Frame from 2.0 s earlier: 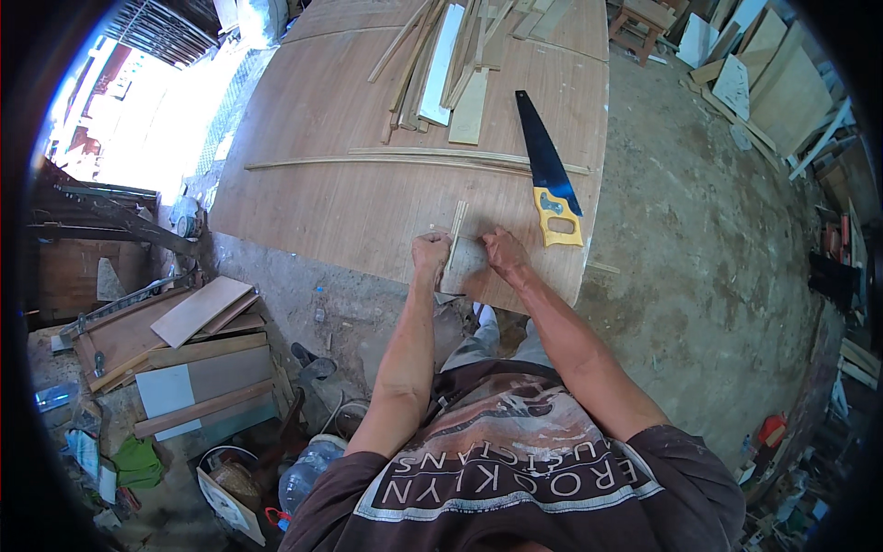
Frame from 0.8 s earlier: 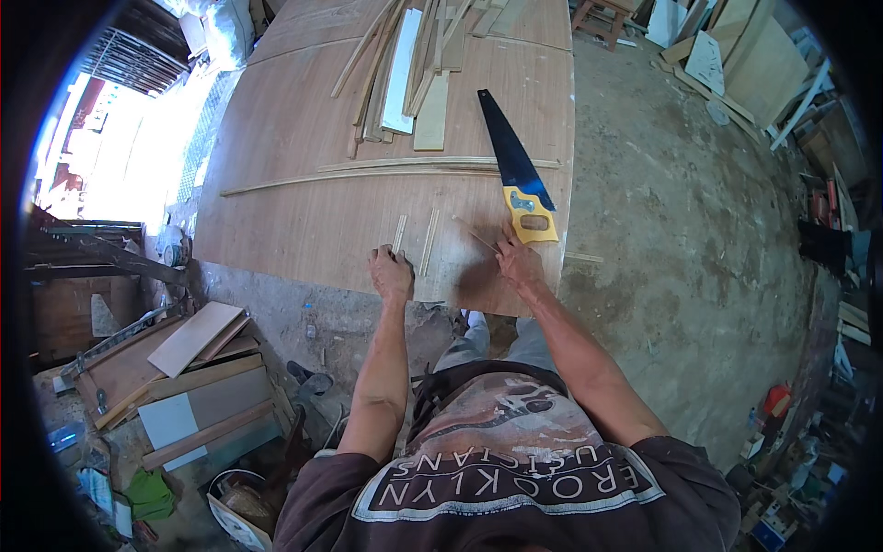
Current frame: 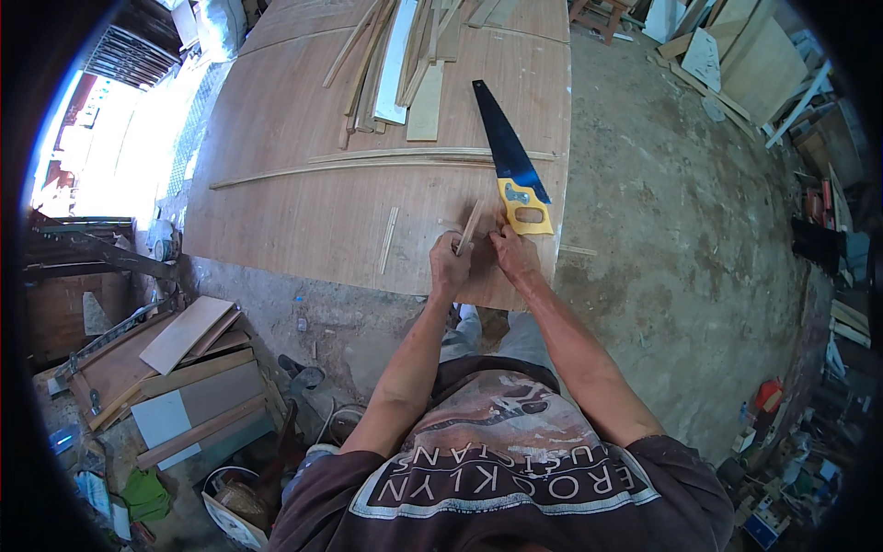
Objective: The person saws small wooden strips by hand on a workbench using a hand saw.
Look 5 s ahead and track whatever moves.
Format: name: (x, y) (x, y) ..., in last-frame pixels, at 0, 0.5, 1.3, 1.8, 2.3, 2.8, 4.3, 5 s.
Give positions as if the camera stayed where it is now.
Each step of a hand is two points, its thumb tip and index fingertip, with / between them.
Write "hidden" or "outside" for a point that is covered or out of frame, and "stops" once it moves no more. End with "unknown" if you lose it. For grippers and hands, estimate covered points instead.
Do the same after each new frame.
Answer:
short wooden strip: (469, 228) (465, 224) (459, 228) (454, 230) (514, 141) hidden hidden hidden
left hand: (468, 243)/(461, 241) (469, 238)/(458, 234) (464, 229)/(433, 219) (488, 223)/(471, 228) (537, 149)/(522, 147) (496, 139)/(475, 153) outside outside
right hand: (497, 242)/(493, 236) (497, 243)/(495, 234) (577, 197)/(575, 173) (685, 155)/(683, 139) (673, 139)/(668, 125) (607, 52)/(601, 45) outside outside

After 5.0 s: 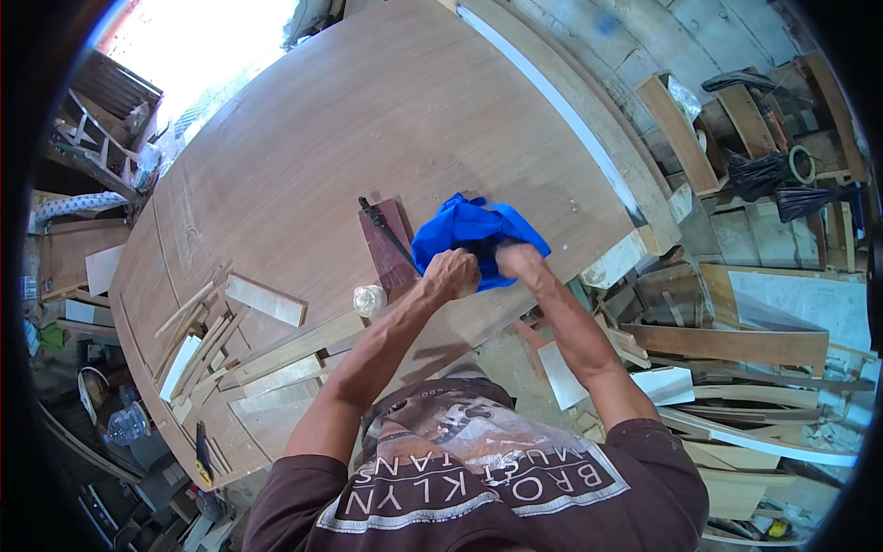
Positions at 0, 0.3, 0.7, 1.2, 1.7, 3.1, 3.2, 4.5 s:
blue fabric bag: (477, 239) (473, 257) (461, 264) (466, 258) (464, 263) (467, 271) (475, 273) (480, 254)
red utility knife: hidden hidden hidden hidden hidden (479, 271) (483, 275) (517, 220)
left hand: (472, 266)/(462, 277) (450, 254)/(457, 241) (446, 260)/(455, 241) (450, 260)/(454, 246) (451, 261)/(458, 241) (439, 263)/(444, 254) (450, 263)/(454, 255) (414, 246)/(424, 223)
right hand: (493, 259)/(490, 259) (512, 289)/(510, 288) (477, 271)/(474, 266) (473, 253)/(470, 247) (475, 256)/(471, 245) (489, 273)/(477, 263) (492, 273)/(481, 265) (484, 205)/(475, 196)

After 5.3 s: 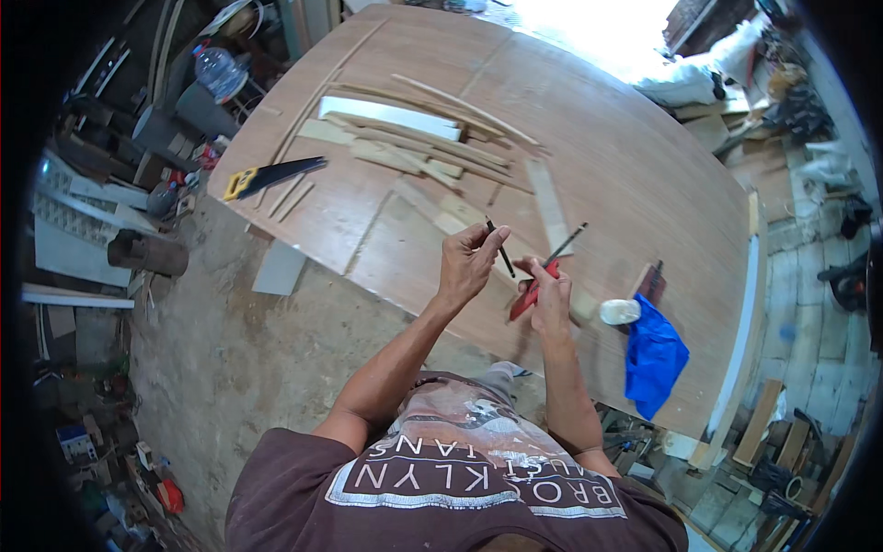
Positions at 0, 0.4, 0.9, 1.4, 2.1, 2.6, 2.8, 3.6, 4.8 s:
short wooden strip: (270, 112) (270, 112) (270, 112) (270, 112) (270, 112) (270, 112) (270, 112) (263, 112) (274, 178)
thin wooden stick: (286, 195) (286, 195) (286, 195) (286, 195) (286, 195) (308, 193) (311, 193) (349, 238) (349, 238)
red utility knife: (533, 293) (438, 277) hidden hidden (365, 221) stops
dark green pencil: (566, 243) (419, 221) (385, 206) (369, 196) (342, 189) stops
black pencil: (501, 248) (367, 244) (311, 256) (311, 237) (290, 229) (331, 250) (316, 224) (341, 238) (344, 223)
left hand: (503, 230)/(497, 250) (369, 218)/(363, 240) (310, 232)/(314, 247) (317, 228)/(325, 230) (291, 224)/(294, 230) (297, 206)/(294, 207) (297, 200)/(292, 203) (269, 126)/(268, 126) (304, 224)/(302, 221)
right hand: (536, 258)/(529, 256) (423, 251)/(425, 257) (396, 229)/(405, 232) (378, 227)/(390, 222) (294, 224)/(299, 215) (326, 238)/(335, 241) (311, 215)/(325, 219) (338, 221)/(347, 229) (346, 233)/(349, 222)

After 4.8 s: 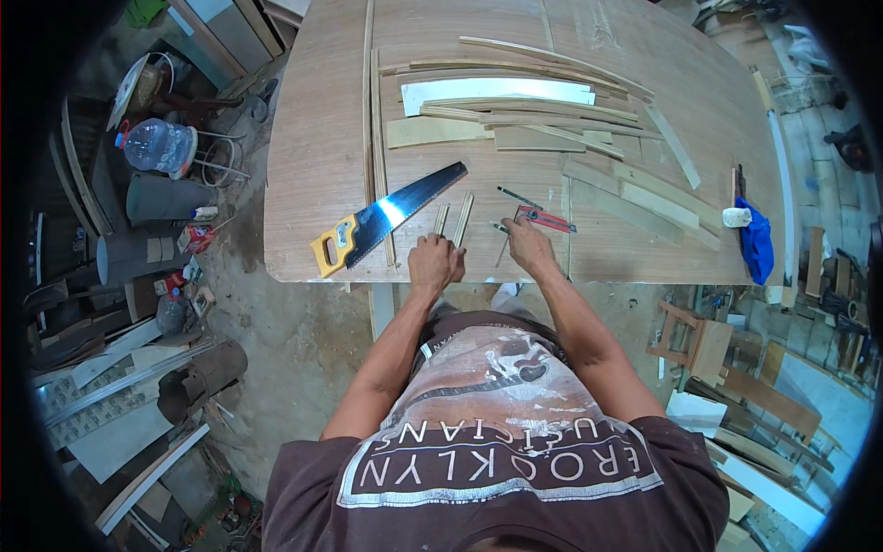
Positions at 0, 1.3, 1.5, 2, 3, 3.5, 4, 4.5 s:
short wooden strip: (462, 221) (475, 225) (481, 224) (484, 223) (480, 221) stops
black pencil: (502, 228) (507, 233) (512, 237) (528, 245) (540, 212) (537, 209) (531, 208) (520, 206)
left hand: (456, 250)/(446, 247) (463, 227)/(461, 213) (467, 223)/(467, 212) (461, 212)/(458, 206) (452, 235)/(452, 228) (443, 232)/(446, 228) (433, 233)/(439, 236) (444, 243)/(446, 238)
right hand: (515, 237)/(507, 223) (496, 239)/(500, 228) (499, 239)/(506, 228) (513, 244)/(519, 228) (515, 199)/(523, 216) (518, 195)/(518, 211) (506, 199)/(514, 201) (500, 201)/(499, 193)

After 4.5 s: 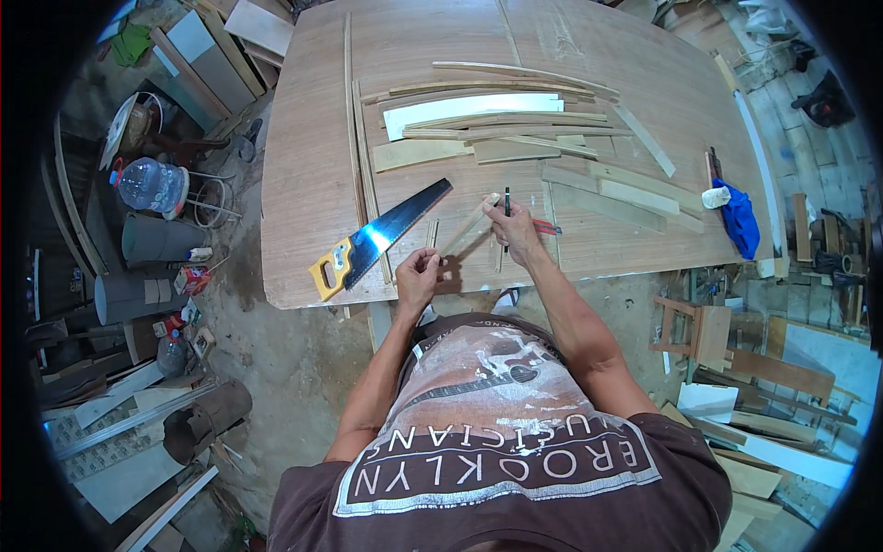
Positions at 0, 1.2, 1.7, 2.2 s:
black pencil: (506, 213) (502, 220) (524, 242) (516, 225)
left hand: (438, 256)/(440, 252) (467, 268)/(462, 266) (466, 260)/(459, 259) (458, 253)/(453, 249)
right hand: (486, 210)/(485, 203) (490, 217)/(493, 229) (530, 225)/(517, 239) (503, 223)/(502, 229)

